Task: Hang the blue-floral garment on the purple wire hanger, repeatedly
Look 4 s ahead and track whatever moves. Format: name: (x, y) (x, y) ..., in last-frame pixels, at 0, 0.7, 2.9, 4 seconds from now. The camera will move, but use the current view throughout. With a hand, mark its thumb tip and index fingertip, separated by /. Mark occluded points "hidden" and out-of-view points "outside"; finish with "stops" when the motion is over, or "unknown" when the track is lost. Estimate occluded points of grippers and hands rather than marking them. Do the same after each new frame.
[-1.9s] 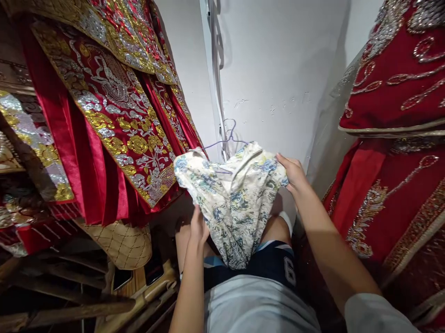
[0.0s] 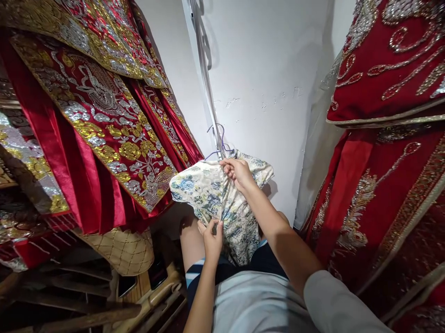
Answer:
white blue-floral garment: (227, 202) (228, 201) (246, 225) (225, 221)
left hand: (223, 222)/(221, 226) (208, 181)/(181, 169) (249, 198)/(253, 203) (195, 212)/(190, 221)
right hand: (223, 159)/(221, 164) (228, 168)/(227, 176) unknown

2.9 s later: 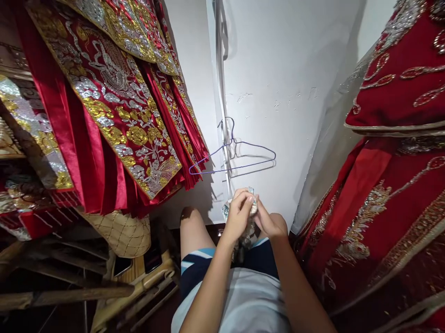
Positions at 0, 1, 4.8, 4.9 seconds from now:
white blue-floral garment: (245, 222) (223, 216) (216, 200) (216, 198)
left hand: (250, 196)/(254, 201) (194, 203)/(189, 212) (207, 208)/(205, 201) (199, 209)/(191, 201)

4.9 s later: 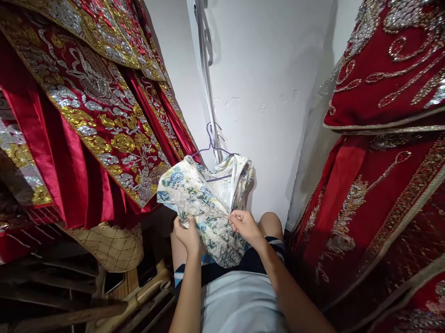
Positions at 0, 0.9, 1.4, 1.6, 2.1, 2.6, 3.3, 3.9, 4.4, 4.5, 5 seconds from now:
white blue-floral garment: (210, 203) (221, 205) (220, 202) (221, 199) (239, 226) (235, 225) (219, 214) (228, 201) (225, 204) (225, 204) (208, 232)
purple wire hanger: (211, 159) (211, 159) (211, 159) (211, 159) (211, 159) (211, 159) (211, 159) (211, 159) (211, 159) (211, 159) (182, 179)
left hand: (193, 216)/(185, 209) (211, 195)/(211, 189) (171, 159)/(175, 161) unknown
right hand: (228, 217)/(231, 226) (217, 159)/(217, 166) (215, 190)/(222, 196) (217, 206)/(220, 214) (241, 198)/(233, 208) (236, 197)/(235, 195) (236, 176)/(240, 180) (250, 160)/(251, 165) unknown

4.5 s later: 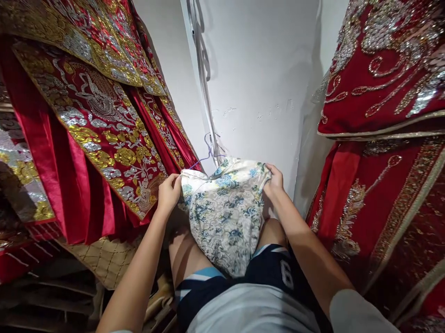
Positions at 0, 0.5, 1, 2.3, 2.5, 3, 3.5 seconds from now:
white blue-floral garment: (227, 211) (211, 240) (227, 209) (218, 206) (215, 208) (215, 204) (216, 201)
purple wire hanger: (214, 165) (184, 188) (221, 165) (214, 170) stops
left hand: (180, 177)/(182, 179) (196, 173)/(201, 178) (198, 187)/(205, 191) (229, 227)/(220, 220) (226, 228)/(218, 221) (225, 229)/(221, 222) (233, 229)/(229, 222)
right hand: (263, 156)/(256, 158) (231, 184)/(226, 181) (278, 166)/(275, 170) (231, 213)/(237, 222) (223, 203)/(231, 211) (225, 221)/(231, 233) (227, 214)/(229, 222)

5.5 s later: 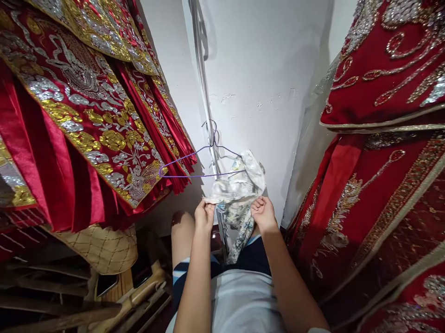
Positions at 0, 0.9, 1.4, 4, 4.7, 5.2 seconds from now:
white blue-floral garment: (236, 203) (228, 214) (211, 212) hidden (202, 208) (208, 200)
right hand: (258, 193)/(261, 201) (240, 171)/(234, 165) (235, 177)/(235, 177) (248, 205)/(233, 203) (236, 200)/(235, 209) (223, 216)/(230, 223)

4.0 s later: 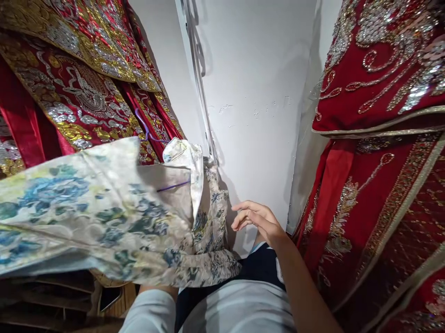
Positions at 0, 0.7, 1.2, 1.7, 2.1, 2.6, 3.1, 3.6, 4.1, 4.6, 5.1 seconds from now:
white blue-floral garment: hidden (204, 216) (209, 207) (211, 205) (211, 207) (212, 203) (208, 205) (216, 212) (214, 208) (213, 210) (225, 210)
right hand: (248, 212)/(233, 210) (237, 207)/(236, 215) (225, 223)/(232, 230) (227, 231)/(233, 239) (229, 228)/(232, 238) (222, 214)/(225, 225) (221, 167)/(221, 172) (211, 171)/(212, 180) (215, 184)/(215, 194) (207, 184)/(214, 191) (234, 202)/(236, 210)

